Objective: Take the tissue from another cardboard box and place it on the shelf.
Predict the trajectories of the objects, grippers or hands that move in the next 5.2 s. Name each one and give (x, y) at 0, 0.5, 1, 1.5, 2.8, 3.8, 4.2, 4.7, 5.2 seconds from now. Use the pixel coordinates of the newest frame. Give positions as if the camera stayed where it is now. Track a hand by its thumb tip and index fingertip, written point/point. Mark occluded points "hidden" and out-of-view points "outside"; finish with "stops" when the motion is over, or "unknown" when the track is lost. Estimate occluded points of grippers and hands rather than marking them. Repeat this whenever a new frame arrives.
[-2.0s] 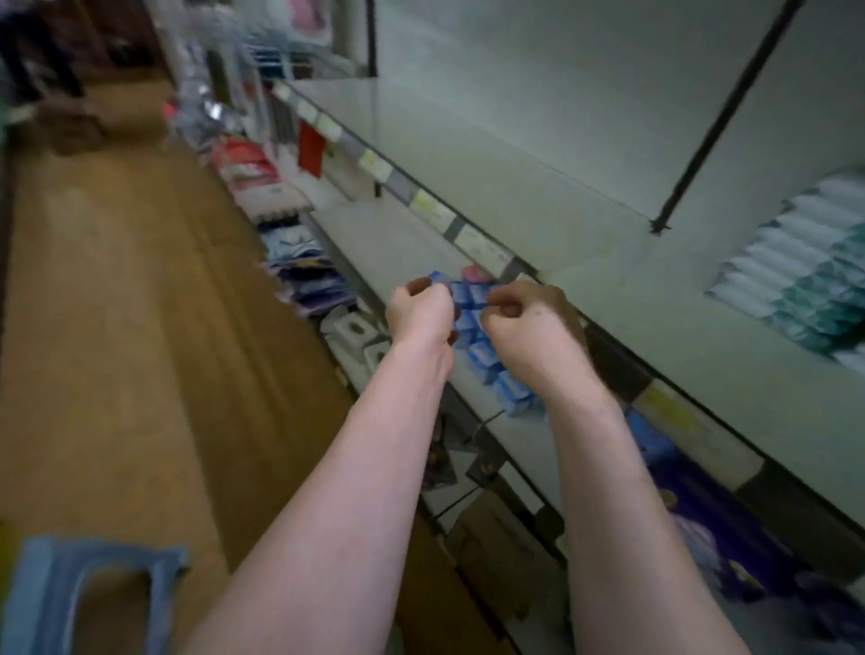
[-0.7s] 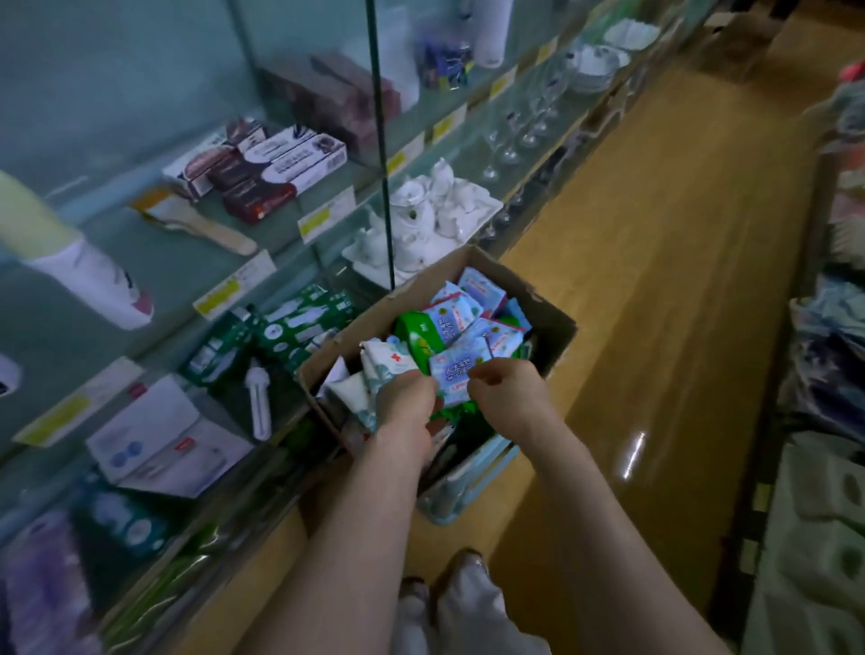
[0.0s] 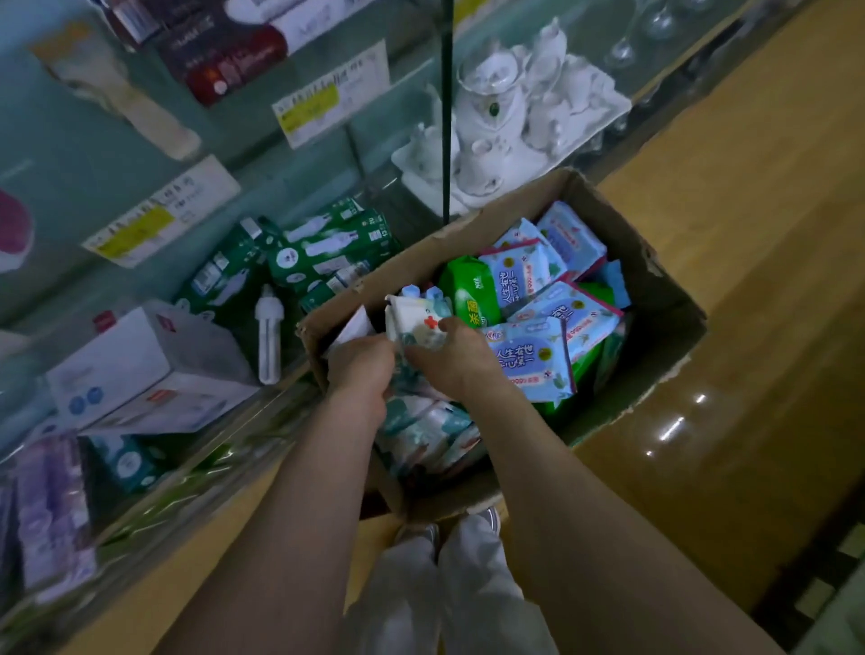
white and teal tissue pack: (419, 324) (444, 310) (469, 336) (841, 565) hidden hidden hidden hidden hidden
white and teal tissue pack: hidden (427, 323) (442, 377) (674, 476) hidden hidden hidden hidden hidden
left hand: (398, 344)/(398, 336) (449, 331)/(455, 344) (466, 342)/(490, 371) (754, 476)/(760, 513) unknown
right hand: (405, 346)/(438, 327) (423, 348)/(436, 329) (452, 356)/(446, 368) (699, 554)/(671, 519) unknown

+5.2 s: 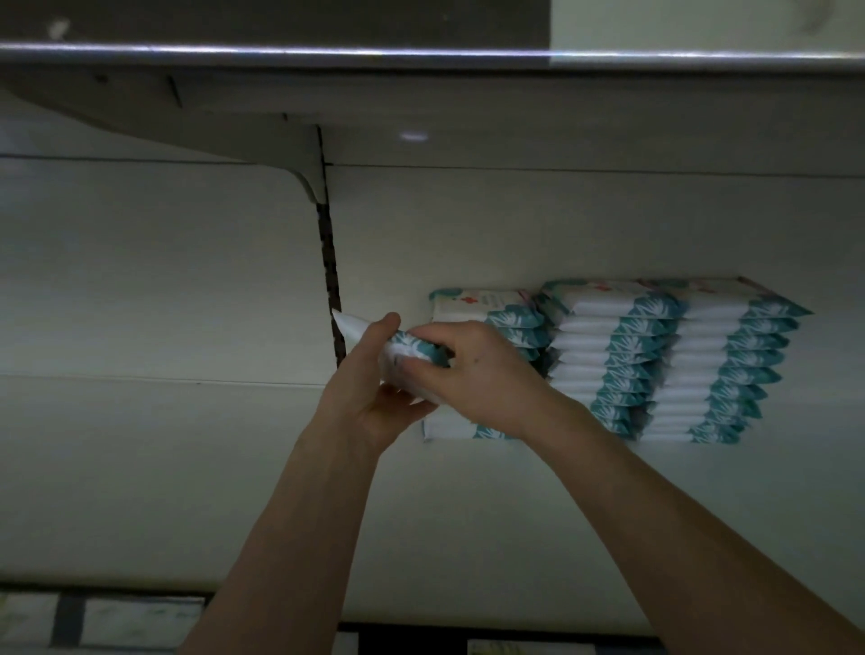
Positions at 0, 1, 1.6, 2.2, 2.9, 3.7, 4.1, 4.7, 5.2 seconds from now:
white and teal tissue pack: (395, 351) (442, 332) (483, 294) (496, 301) (504, 299) (495, 303) (466, 293) (466, 293) hidden
left hand: (403, 318)/(416, 334) (403, 301)/(398, 291) (431, 298)/(444, 287) (491, 334)/(483, 276) (501, 327)/(503, 264) (487, 317)/(481, 249) (419, 327)/(404, 283) (249, 597)/(227, 556) unknown
right hand: (392, 357)/(391, 357) (467, 277)/(486, 295) (537, 292)/(526, 293) (538, 315)/(532, 296) (544, 276)/(523, 265) (510, 297)/(498, 293) (455, 318)/(444, 303) (295, 605)/(273, 619) unknown

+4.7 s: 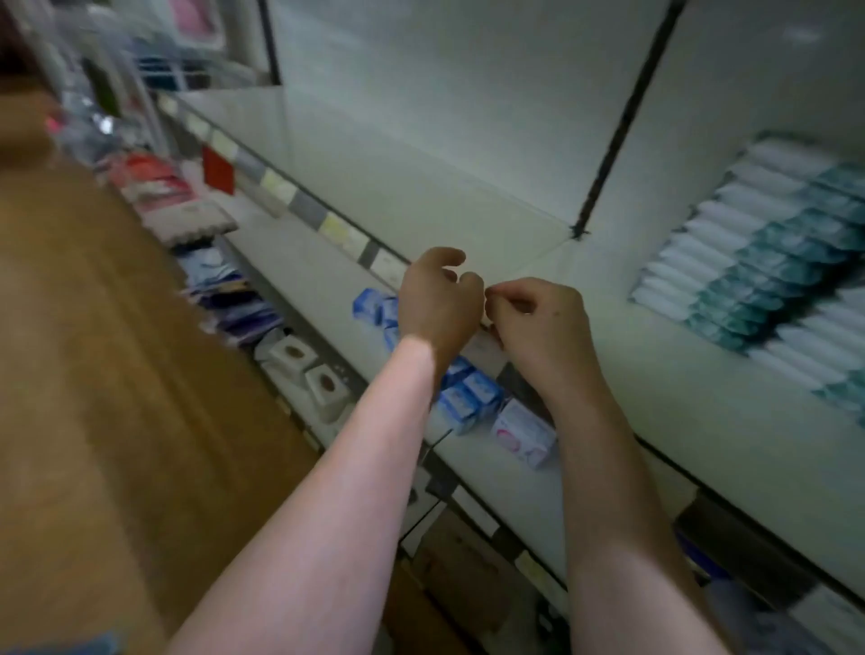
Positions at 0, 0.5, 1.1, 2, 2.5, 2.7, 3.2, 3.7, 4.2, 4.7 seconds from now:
white and teal tissue pack: hidden hidden outside outside outside outside outside outside outside (111, 290)
white and teal tissue pack: hidden hidden hidden hidden hidden outside outside outside outside (164, 275)
left hand: (467, 278)/(463, 254) (89, 428)/(88, 404) outside outside outside outside outside unknown
right hand: (493, 293)/(476, 294) (128, 433)/(113, 435) outside outside outside outside outside outside outside (182, 273)/(193, 273)

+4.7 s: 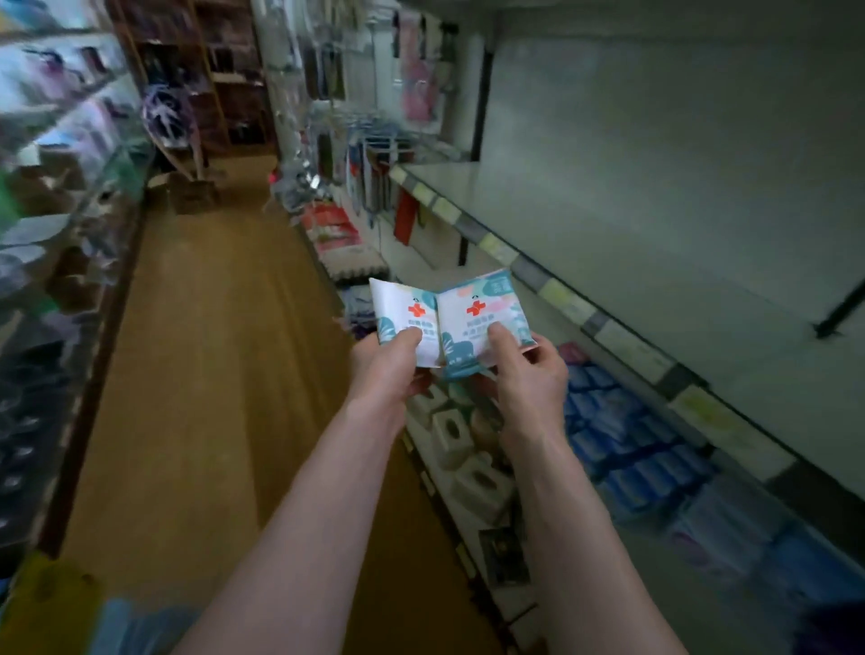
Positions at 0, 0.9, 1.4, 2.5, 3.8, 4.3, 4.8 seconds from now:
white and teal tissue pack: (407, 323) (704, 284) (763, 273) hidden (802, 334) (811, 340) (819, 346)
white and teal tissue pack: (481, 321) (789, 303) (831, 316) (838, 289) (831, 314) (840, 322) (845, 325)
left hand: (418, 331)/(410, 328) (707, 287)/(719, 284) (785, 293)/(779, 308) (822, 315)/(823, 272) (776, 323)/(791, 295) (781, 328)/(804, 298) (797, 327)/(821, 300)
right hand: (498, 323)/(501, 323) (818, 329)/(811, 325) outside/(863, 357) (842, 311)/outside (851, 349)/(853, 344) (853, 359)/outside outside

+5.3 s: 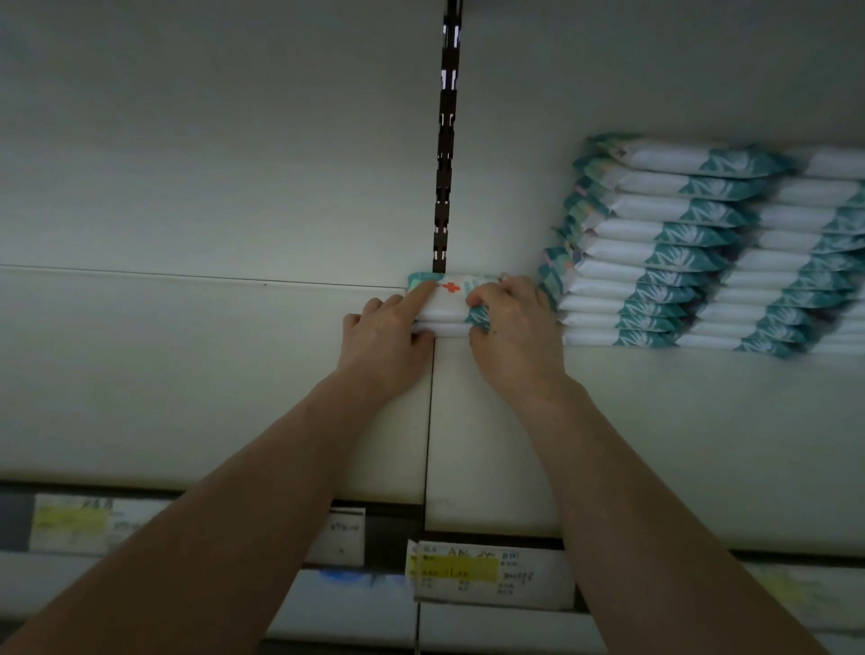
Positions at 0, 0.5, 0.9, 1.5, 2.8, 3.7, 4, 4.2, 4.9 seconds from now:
white and teal tissue pack: (449, 328) (452, 330) (445, 325) (468, 324) stops
left hand: (422, 319)/(423, 268) (425, 319)/(422, 272) (403, 323)/(400, 269) (239, 374)/(232, 344) unknown
right hand: (481, 318)/(472, 290) (489, 329)/(471, 299) (483, 320)/(464, 287) (318, 373)/(303, 344) unknown

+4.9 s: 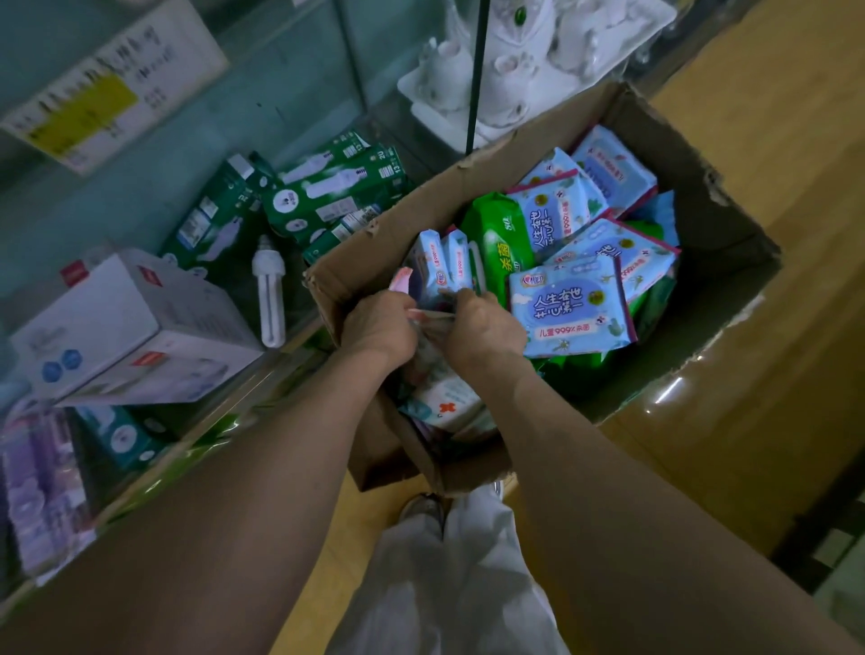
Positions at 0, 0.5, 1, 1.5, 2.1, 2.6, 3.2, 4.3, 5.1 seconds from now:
white and teal tissue pack: (400, 286) (387, 279) (691, 364) hidden hidden hidden hidden hidden hidden
white and teal tissue pack: (435, 320) (504, 288) outside hidden hidden hidden hidden hidden hidden
left hand: (412, 311)/(415, 288) (386, 292)/(401, 264) outside unknown
right hand: (458, 324)/(462, 297) (545, 284)/(540, 314) outside unknown

